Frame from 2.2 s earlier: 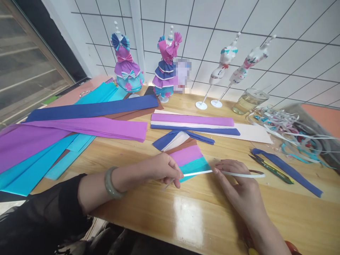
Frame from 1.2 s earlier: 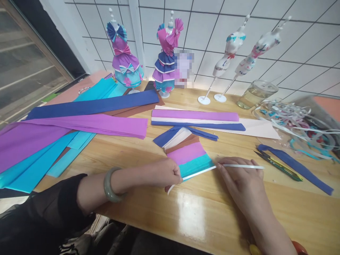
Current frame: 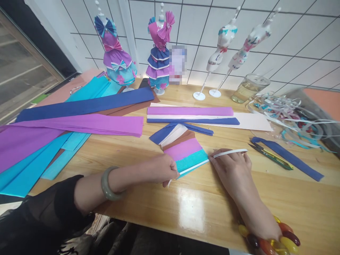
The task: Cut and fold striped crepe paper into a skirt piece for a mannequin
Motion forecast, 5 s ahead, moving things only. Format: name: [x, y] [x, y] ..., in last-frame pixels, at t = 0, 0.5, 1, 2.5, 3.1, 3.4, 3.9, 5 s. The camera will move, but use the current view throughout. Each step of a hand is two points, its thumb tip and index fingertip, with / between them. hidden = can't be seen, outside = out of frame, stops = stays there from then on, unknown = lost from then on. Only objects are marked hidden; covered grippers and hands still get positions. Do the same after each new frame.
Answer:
left hand: [177, 176]/[168, 185] [176, 178]/[168, 186] [175, 179]/[166, 188] [181, 186]/[172, 179] [180, 187]/[169, 183] [179, 185]/[170, 182] [179, 184]/[165, 192] [193, 199]/[197, 178]

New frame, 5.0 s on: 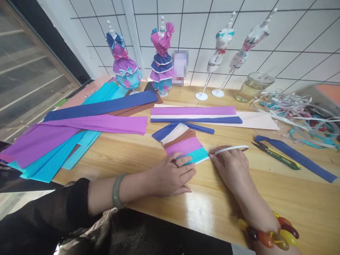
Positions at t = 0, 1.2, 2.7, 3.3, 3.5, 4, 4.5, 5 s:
roll of white double-sided tape: [233, 149] [240, 160] [224, 172] stops
left hand: [191, 192]/[195, 173] [194, 187]/[200, 171] [183, 160]/[194, 156] [184, 161]/[190, 160] [184, 161]/[189, 161] [184, 161]/[190, 162] [179, 165]/[178, 185] [181, 173]/[178, 178]
right hand: [211, 155]/[212, 153] [213, 156]/[213, 154] [165, 187]/[161, 180] [164, 183]/[163, 186] [168, 182]/[165, 182] [188, 176]/[191, 180] [188, 191]/[184, 190] [178, 193]/[167, 183]

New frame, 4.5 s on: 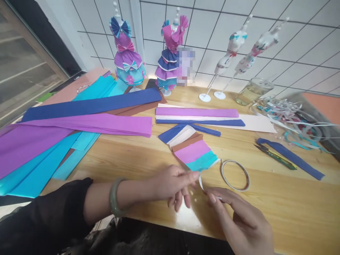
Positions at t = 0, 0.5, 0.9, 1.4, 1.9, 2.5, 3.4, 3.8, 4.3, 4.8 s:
left hand: [198, 171]/[196, 192] [199, 179]/[194, 184] [200, 177]/[196, 187] [199, 185]/[199, 190] [199, 187]/[199, 192] [199, 184]/[195, 187] [199, 184]/[194, 185] stops
right hand: [211, 199]/[208, 199] [201, 201]/[189, 192] [210, 180]/[205, 183] [212, 172]/[209, 178] [213, 173]/[208, 180] [227, 167]/[222, 172] [279, 150]/[272, 156] [285, 159]/[285, 155] [235, 140]/[230, 137] [215, 128]/[212, 129]

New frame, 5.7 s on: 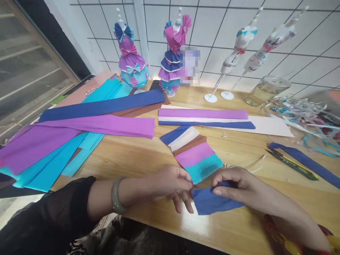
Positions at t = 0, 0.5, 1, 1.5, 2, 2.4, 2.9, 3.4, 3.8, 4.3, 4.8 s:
short navy crepe paper strip: [215, 200] [217, 193] [217, 192] [217, 190] [216, 189] [216, 189] [215, 189] [220, 185] [216, 180] [214, 180] [213, 179]
left hand: [195, 190]/[194, 191] [196, 190]/[194, 189] [199, 188]/[194, 190] [201, 187]/[195, 189] [201, 186]/[195, 189] [203, 187]/[195, 188] [202, 185]/[195, 189] [199, 184]/[192, 189] stops
right hand: [213, 192]/[213, 193] [215, 188]/[213, 191] [214, 186]/[210, 189] [213, 186]/[210, 188] [212, 184]/[209, 187] [212, 184]/[210, 187] [212, 183]/[209, 186] [230, 179]/[225, 176] [227, 168]/[223, 167] [224, 164]/[227, 172] [223, 163]/[226, 172]

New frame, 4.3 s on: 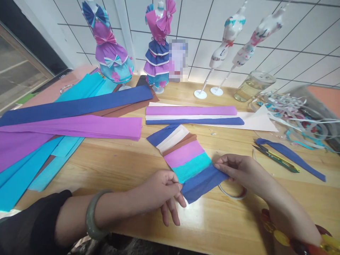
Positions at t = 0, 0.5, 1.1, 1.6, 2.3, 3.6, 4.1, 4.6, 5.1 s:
roll of white double-sided tape: [233, 185] [233, 185] [233, 185] [233, 185] [233, 185] [233, 185] [235, 179] [253, 172] [261, 168]
short navy crepe paper strip: [204, 182] [202, 181] [201, 181] [197, 184] [202, 176] [202, 181] [202, 180] [205, 182] [201, 181]
left hand: [188, 187]/[181, 193] [187, 187]/[181, 192] [188, 186]/[181, 191] [188, 186]/[180, 191] [184, 190]/[181, 192] [181, 196]/[187, 193] [183, 201]/[188, 188] [186, 207]/[191, 189] [220, 178]/[214, 167]
right hand: [213, 164]/[216, 171] [213, 163]/[216, 171] [213, 163]/[215, 165] [209, 180]/[200, 177] [189, 195]/[182, 187] [226, 174]/[223, 174] [225, 185]/[229, 191] [245, 176]/[241, 175] [236, 169]/[230, 174]

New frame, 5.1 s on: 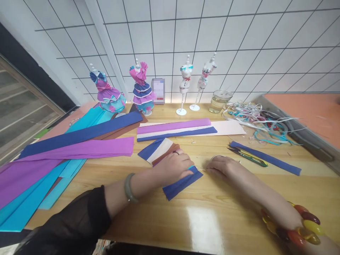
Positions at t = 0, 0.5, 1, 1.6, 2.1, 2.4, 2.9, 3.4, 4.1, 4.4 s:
striped crepe paper panel: [171, 163] [170, 165] [172, 168] [171, 171] [172, 177] [173, 176] [172, 175] [171, 175] [173, 160] [173, 160]
short navy crepe paper strip: [183, 183] [184, 183] [189, 186] [190, 186] [192, 188] [191, 186] [190, 185] [184, 188] [184, 174] [184, 174]
long navy crepe paper strip: [266, 157] [266, 157] [266, 157] [240, 151] [243, 153] [244, 159] [238, 149] [236, 151] [217, 160] [222, 163]
yellow and black thread snips: [248, 156] [248, 156] [242, 152] [245, 149] [245, 152] [247, 152] [250, 148] [246, 150] [225, 159] [235, 153]
left hand: [195, 177]/[192, 170] [199, 176]/[191, 164] [200, 176]/[193, 166] [196, 171]/[192, 169] [198, 174]/[190, 169] [197, 171]/[190, 169] [195, 171]/[189, 169] [193, 173]/[188, 170] [213, 158]/[211, 151] [207, 153]/[204, 154]
right hand: [208, 169]/[207, 174] [216, 163]/[211, 166] [238, 154]/[235, 152] [249, 152]/[246, 154] [248, 152]/[244, 149] [249, 149]/[245, 148] [240, 148]/[246, 147] [238, 149]/[240, 147] [218, 161]/[213, 153] [223, 156]/[221, 147]

